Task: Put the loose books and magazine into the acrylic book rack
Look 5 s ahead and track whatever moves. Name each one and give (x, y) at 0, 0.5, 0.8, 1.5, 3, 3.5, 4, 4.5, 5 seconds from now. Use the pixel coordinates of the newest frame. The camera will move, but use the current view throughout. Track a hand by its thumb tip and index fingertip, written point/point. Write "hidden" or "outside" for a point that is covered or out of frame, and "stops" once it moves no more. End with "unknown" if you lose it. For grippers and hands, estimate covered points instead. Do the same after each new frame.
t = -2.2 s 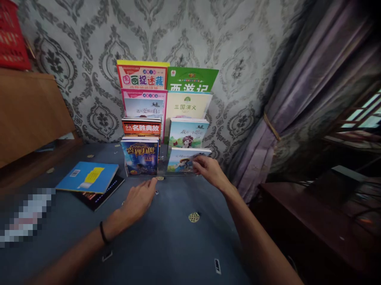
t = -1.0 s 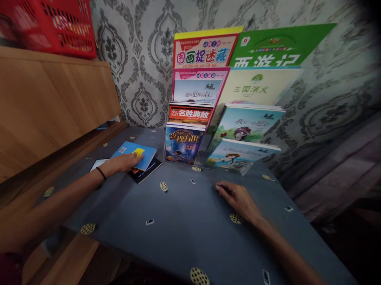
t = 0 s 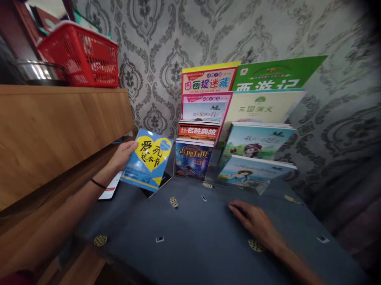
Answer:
blue book with yellow heart: (147, 161) (181, 204) (199, 220) (200, 223) (201, 223) (196, 222) (188, 220) (190, 220) (201, 223)
dark blue military sports magazine: (158, 185) (158, 185) (158, 185) (152, 177) (128, 150) (140, 160) (159, 196) (167, 206) (155, 200)
left hand: (141, 143)/(143, 148) (170, 182)/(176, 185) (182, 196)/(182, 201) (156, 188)/(158, 179) (118, 149)/(118, 146) (125, 147)/(125, 146) (149, 171)/(148, 172) (157, 180)/(157, 179) (154, 173)/(155, 173)
right hand: (228, 206)/(227, 211) (212, 213)/(197, 208) (213, 209)/(203, 208) (208, 213)/(204, 210) (208, 213)/(204, 209) (203, 210)/(206, 211) (189, 203)/(195, 205) (191, 205)/(196, 208) (212, 217)/(220, 219)

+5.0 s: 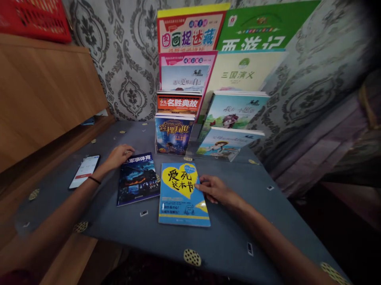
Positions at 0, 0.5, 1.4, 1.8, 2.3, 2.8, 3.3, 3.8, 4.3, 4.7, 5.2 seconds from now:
blue book with yellow heart: (182, 193) (184, 198) (185, 196) (185, 194) (187, 191) (184, 193) (184, 192) (183, 195) (184, 191) (218, 157) (193, 188)
left hand: (135, 153)/(136, 153) (165, 181)/(173, 177) (176, 178)/(180, 176) (194, 186)/(198, 188) (197, 212)/(208, 215) (187, 181)/(189, 183) (187, 187)/(193, 188) (166, 177)/(168, 171) (171, 172)/(169, 164) (196, 174)/(208, 162) (195, 212)/(203, 201)
right hand: (192, 185)/(199, 186) (161, 181)/(160, 168) (199, 166)/(190, 161) (201, 164)/(191, 160) (199, 166)/(190, 162) (174, 221)/(165, 208) (201, 247)/(191, 220) (195, 195)/(191, 182) (197, 193)/(193, 182) (237, 169)/(215, 158) (217, 174)/(215, 172)

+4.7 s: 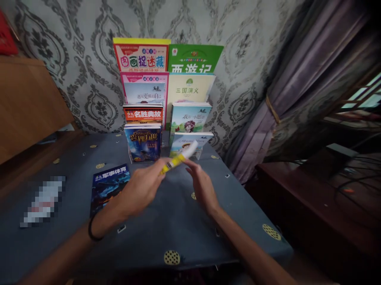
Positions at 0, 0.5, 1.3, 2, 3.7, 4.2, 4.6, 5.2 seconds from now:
blue book with yellow heart: (180, 158) (167, 190) (168, 191) (166, 189) (169, 188) (183, 163) (185, 157) (172, 170)
left hand: (163, 175)/(171, 163) (171, 212)/(177, 200) (171, 218)/(176, 200) (169, 217)/(176, 199) (157, 201)/(170, 191) (160, 167)/(165, 163) (161, 163)/(160, 167) (159, 178)/(150, 163)
right hand: (195, 165)/(180, 159) (185, 173)/(184, 172) (148, 179)/(144, 172) (179, 189)/(174, 178) (189, 187)/(181, 181) unknown

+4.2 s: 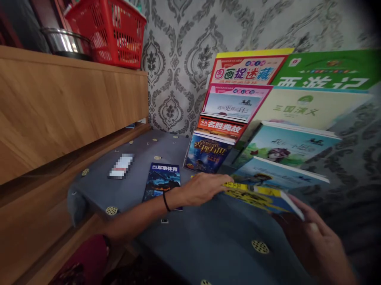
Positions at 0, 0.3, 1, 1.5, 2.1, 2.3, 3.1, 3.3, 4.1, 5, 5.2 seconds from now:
blue book with yellow heart: (262, 199) (268, 193) (234, 197) (225, 189) (235, 194) (235, 196) (252, 197) (243, 194) (240, 212) (228, 227) (227, 227)
left hand: (226, 188)/(231, 186) (231, 185)/(225, 187) (214, 197)/(206, 176) (216, 196)/(202, 175) (225, 196)/(218, 180) (223, 196)/(216, 181) unknown

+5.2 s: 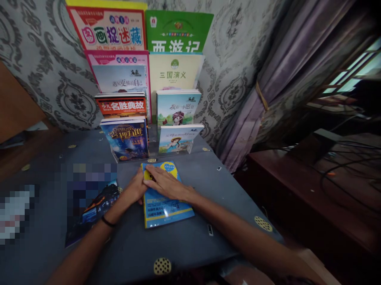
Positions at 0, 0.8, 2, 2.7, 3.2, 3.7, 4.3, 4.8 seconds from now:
blue book with yellow heart: (165, 195) (164, 194) (179, 191) (179, 116) (178, 133) (176, 135) stops
left hand: (153, 180)/(151, 170) (157, 181)/(160, 171) (168, 177)/(163, 168) (163, 119)/(164, 105) (161, 131)/(164, 124) (163, 134)/(158, 132) (159, 133)/(159, 132) (156, 136)/(158, 132)
right hand: (143, 181)/(143, 168) (170, 161)/(162, 161) (189, 179)/(184, 177) (192, 119)/(190, 112) (190, 132)/(188, 127) (190, 137)/(190, 131) (191, 138)/(187, 137) (190, 140)/(187, 139)

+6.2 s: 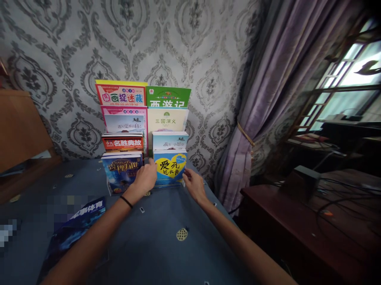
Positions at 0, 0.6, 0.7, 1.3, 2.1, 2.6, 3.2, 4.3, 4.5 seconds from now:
dark blue military sports magazine: (75, 238) (75, 238) (75, 238) (83, 244) outside outside outside outside outside
left hand: (151, 168)/(152, 166) (157, 177)/(153, 174) (152, 189)/(148, 185) (80, 229)/(77, 217) (100, 266)/(104, 244) (123, 264)/(135, 243) outside outside/(96, 284) (113, 274)/(116, 247)
right hand: (184, 175)/(180, 170) (183, 174)/(181, 168) (183, 174)/(182, 168) (131, 234)/(124, 232) (93, 272)/(107, 229) (136, 235)/(131, 220) (131, 245)/(126, 227) (113, 252)/(109, 232) (116, 250)/(108, 233)

